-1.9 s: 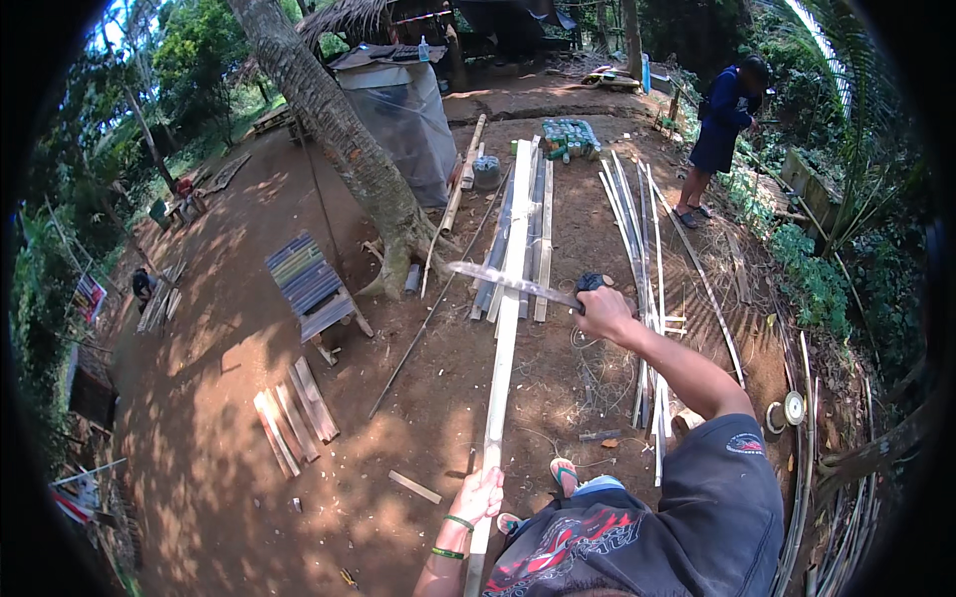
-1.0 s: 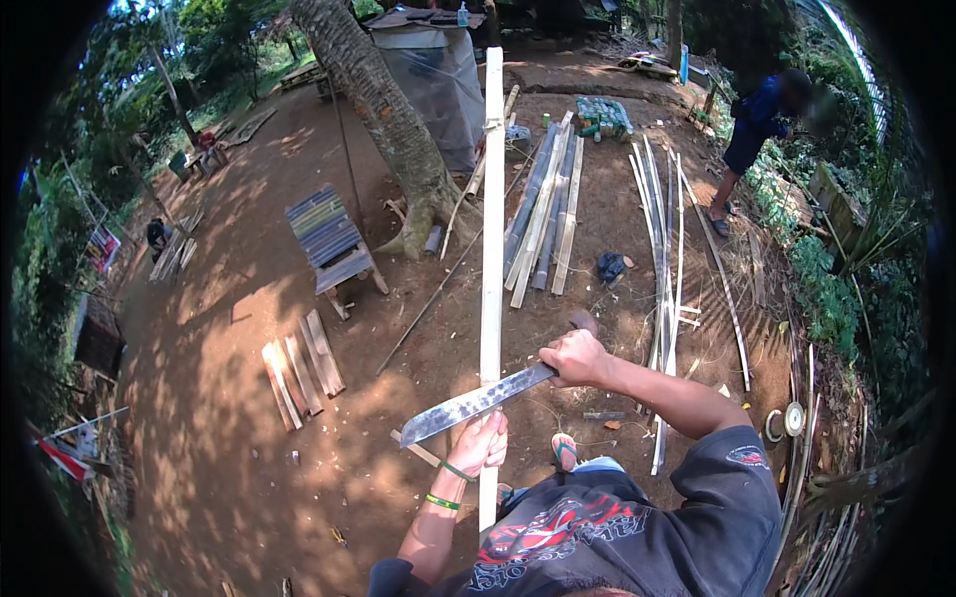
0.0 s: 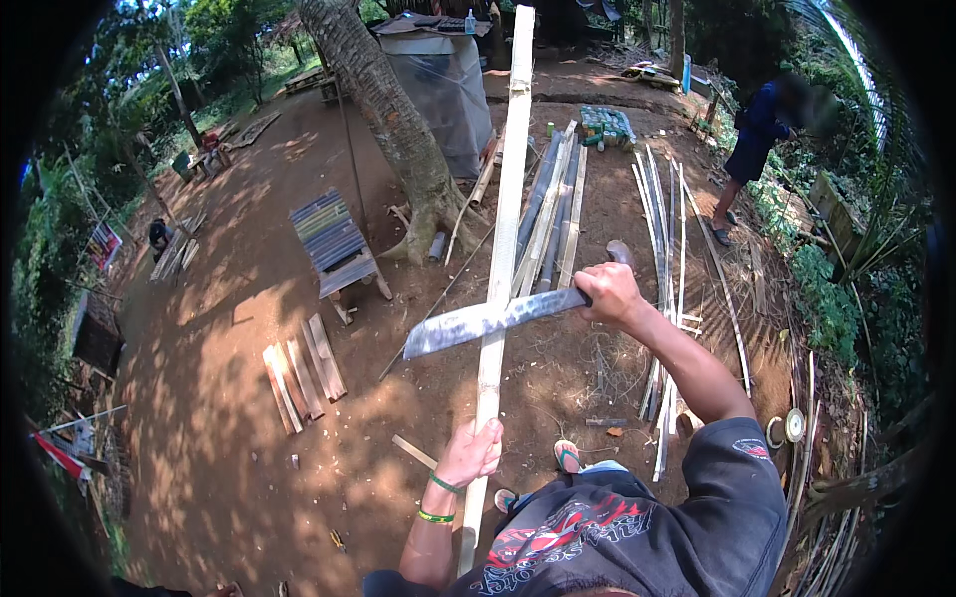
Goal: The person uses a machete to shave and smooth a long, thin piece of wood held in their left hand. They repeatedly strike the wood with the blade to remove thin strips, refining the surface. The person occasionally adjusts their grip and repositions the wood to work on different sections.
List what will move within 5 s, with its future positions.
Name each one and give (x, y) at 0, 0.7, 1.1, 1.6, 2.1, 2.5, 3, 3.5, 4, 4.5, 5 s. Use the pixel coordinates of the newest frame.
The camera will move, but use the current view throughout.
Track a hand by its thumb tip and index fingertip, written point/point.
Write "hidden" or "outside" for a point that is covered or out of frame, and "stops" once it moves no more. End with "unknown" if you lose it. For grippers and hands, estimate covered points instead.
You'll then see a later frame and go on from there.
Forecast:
machete: (515, 312) (552, 233) (567, 233) (543, 316) (549, 361) (607, 286) (618, 243) (630, 228) (532, 391) (609, 251) (598, 268)
long pale bamboo strip: (499, 291) (516, 304) (534, 327) (518, 329) (535, 337) (554, 326) (554, 314) (566, 336) (573, 315) (591, 318) (581, 325)
left hand: (498, 427)/(497, 449) (502, 455)/(501, 475) (509, 465)/(508, 477) (505, 464)/(504, 480) (512, 480)/(511, 496) (504, 495)/(501, 508) (504, 479)/(506, 491) (525, 420)/(539, 412) (546, 399)/(548, 423) (563, 413)/(564, 438) (558, 429)/(557, 448)
right hand: (585, 285)/(596, 278) (600, 277)/(610, 276) (611, 267)/(619, 265) (602, 310)/(608, 306) (599, 307)/(604, 301) (609, 307)/(614, 312) (590, 284)/(579, 291) (585, 297)/(588, 303) (603, 378)/(614, 369) (659, 298)/(669, 300) (656, 289)/(664, 289)

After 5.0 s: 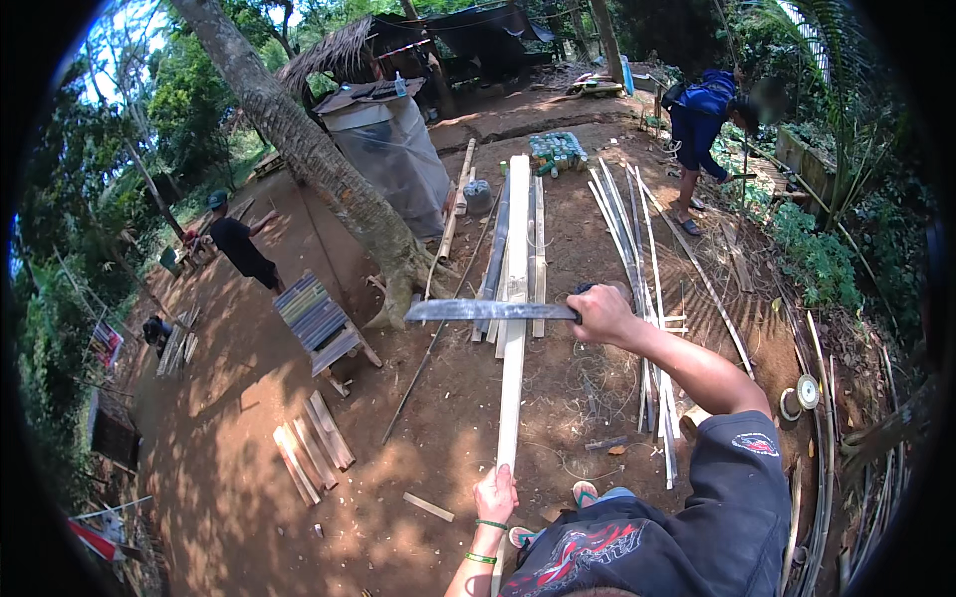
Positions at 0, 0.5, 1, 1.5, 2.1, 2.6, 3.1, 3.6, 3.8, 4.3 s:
machete: (511, 310) (523, 319) (533, 256) (565, 291) (561, 234) (599, 149) (524, 400) (527, 267) (531, 241) (546, 302)
long pale bamboo strip: (512, 366) (520, 368) (519, 374) (521, 371) (532, 356) (538, 348) (529, 352) (540, 356) (537, 353) (549, 359)
left hand: (506, 466)/(514, 484) (518, 473)/(524, 491) (516, 482)/(524, 499) (518, 477)/(527, 492) (529, 458)/(536, 477) (532, 464)/(542, 481) (519, 449)/(536, 475) (535, 451)/(548, 478) (532, 456)/(547, 481) (539, 456)/(558, 476)
right hand: (575, 315)/(585, 313) (584, 291)/(592, 289) (594, 255)/(601, 255) (599, 324)/(610, 327) (602, 274)/(611, 277) (630, 196)/(635, 197) (577, 391)/(585, 382) (589, 284)/(597, 283) (594, 254)/(597, 259) (602, 318)/(607, 315)

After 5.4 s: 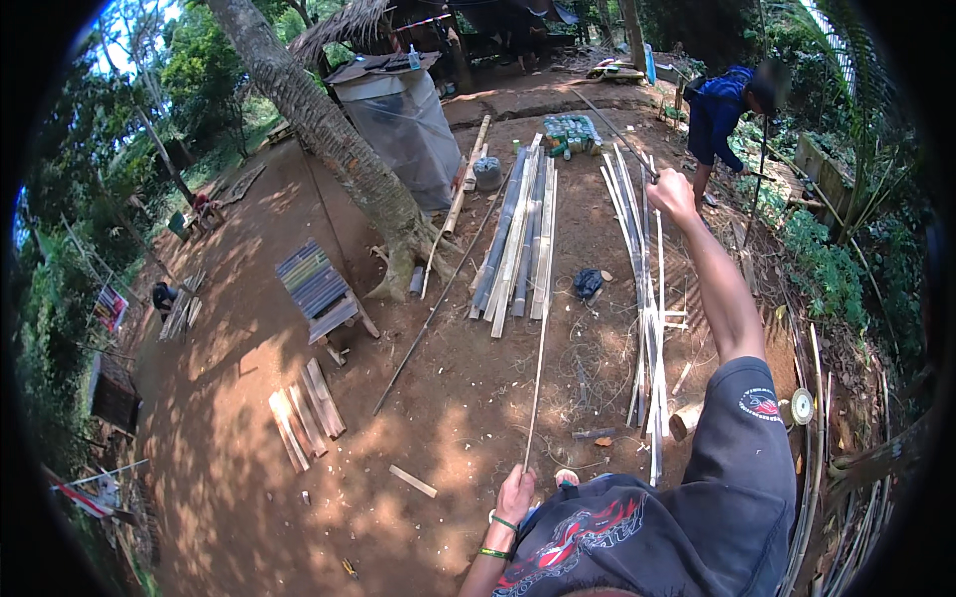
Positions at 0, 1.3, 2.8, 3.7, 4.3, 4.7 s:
machete: (626, 142) (507, 377) (536, 240) (502, 439) (530, 243) (548, 204)
long pale bamboo strip: (539, 366) (519, 357) (529, 365) (513, 359) (526, 362) (529, 365)
left hand: (528, 472)/(532, 483) (499, 443)/(512, 468) (513, 455)/(525, 485) (501, 456)/(508, 479) (510, 457)/(518, 477) (513, 458)/(521, 473)
right hand: (653, 184)/(660, 185) (560, 381)/(566, 376) (589, 263)/(595, 263) (557, 424)/(559, 413) (581, 266)/(588, 266) (591, 232)/(598, 232)

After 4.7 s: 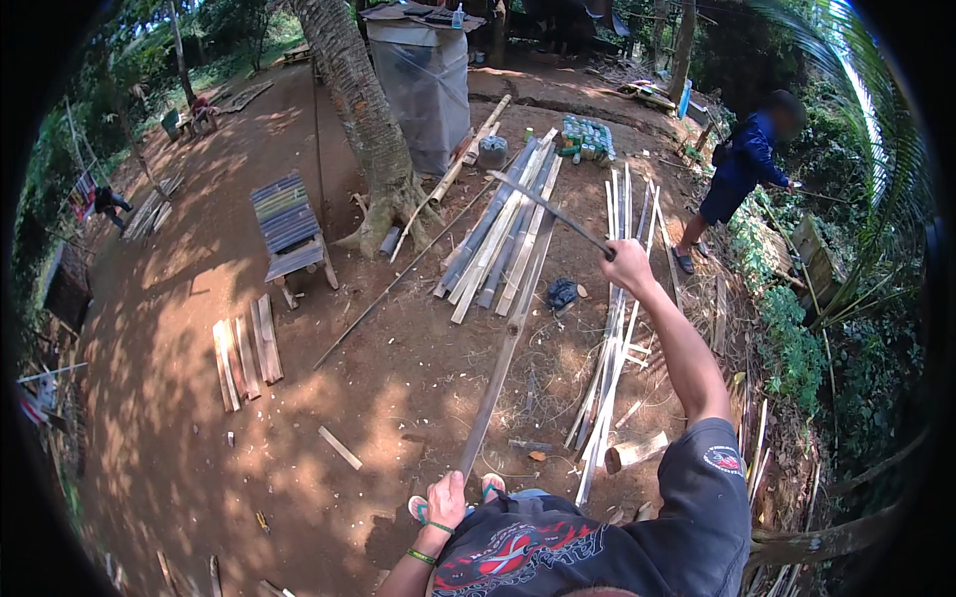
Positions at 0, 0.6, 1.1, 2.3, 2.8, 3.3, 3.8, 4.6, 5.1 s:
machete: (565, 216) (474, 410) (506, 326) (540, 277) (530, 258) (547, 286) (439, 460) (475, 374) (507, 295)
left hand: (458, 475)/(461, 488) (472, 473)/(461, 485) (470, 475)/(461, 484) (477, 478)/(462, 490) (487, 490)/(472, 496) (474, 488)/(463, 484) (472, 478)/(459, 471) (460, 470)/(468, 483) (460, 463)/(465, 478)
right hand: (601, 261)/(607, 263) (529, 399)/(537, 392) (561, 335)/(568, 332) (582, 304)/(592, 304) (570, 278)/(579, 277) (573, 329)/(582, 337) (490, 457)/(500, 452) (525, 394)/(538, 391) (548, 335)/(559, 335)

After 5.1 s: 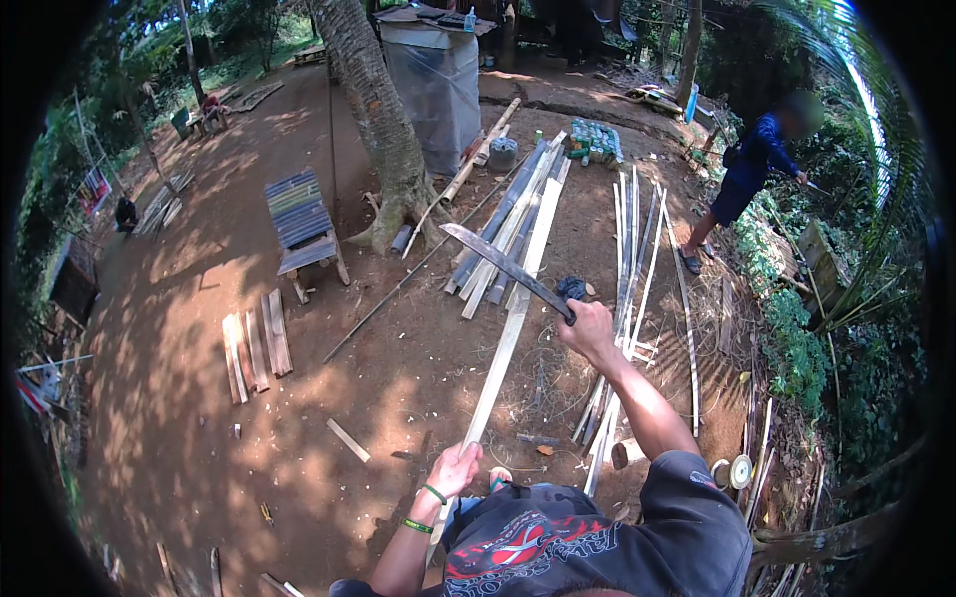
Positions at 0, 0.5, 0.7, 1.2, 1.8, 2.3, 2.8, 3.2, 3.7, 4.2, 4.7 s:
machete: (523, 278) (501, 311) (536, 242) (647, 217) (496, 388) (494, 327) (502, 274) (537, 220) (563, 207) (625, 198) (534, 242)
long pale bamboo strip: (500, 358) (504, 357) (503, 368) (514, 353) (485, 361) (469, 349) (484, 355) (494, 353) (489, 359) (486, 346) (492, 354)
left hand: (475, 441)/(479, 457) (476, 441)/(477, 456) (485, 449)/(485, 463) (478, 448)/(486, 458) (461, 433)/(468, 445) (450, 423)/(452, 438) (463, 431)/(465, 446) (470, 436)/(471, 451) (470, 428)/(470, 443) (460, 431)/(461, 446) (466, 441)/(466, 454)
right hand: (562, 316)/(572, 317) (556, 310)/(564, 306) (580, 269)/(588, 267) (637, 237)/(641, 243) (529, 414)/(541, 415) (541, 348)/(550, 342) (549, 308)/(555, 304) (583, 259)/(588, 259) (602, 243)/(608, 242) (631, 233)/(637, 233) (583, 270)/(589, 267)

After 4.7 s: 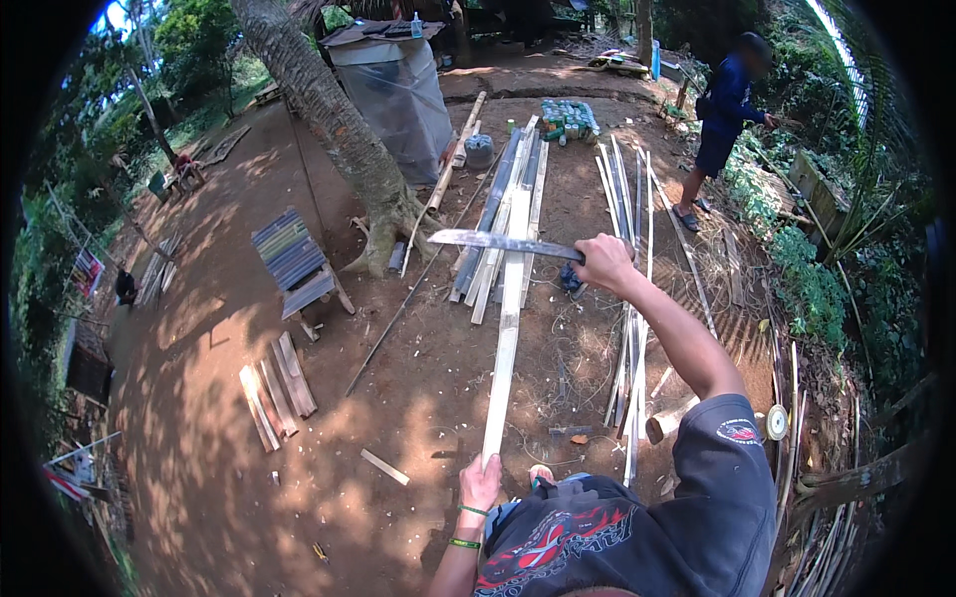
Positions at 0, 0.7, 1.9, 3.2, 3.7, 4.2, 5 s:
machete: (523, 245) (621, 204) (571, 384) (543, 372) (522, 508) (563, 402) (547, 405)
long pale bamboo strip: (503, 366) (495, 366) (447, 374) (525, 445) (539, 403) (538, 438) (537, 449)
left hand: (495, 457)/(498, 470) (491, 454)/(494, 464) (447, 464)/(454, 472) (492, 575)/(503, 584) (510, 550)/(520, 561) (522, 557)/(528, 573) (513, 577)/(520, 586)
right hand: (578, 264)/(584, 259) (637, 255)/(642, 256) (575, 414)/(582, 420) (580, 432)/(597, 432) (576, 513)/(584, 503) (615, 440)/(627, 430) (604, 434)/(610, 425)

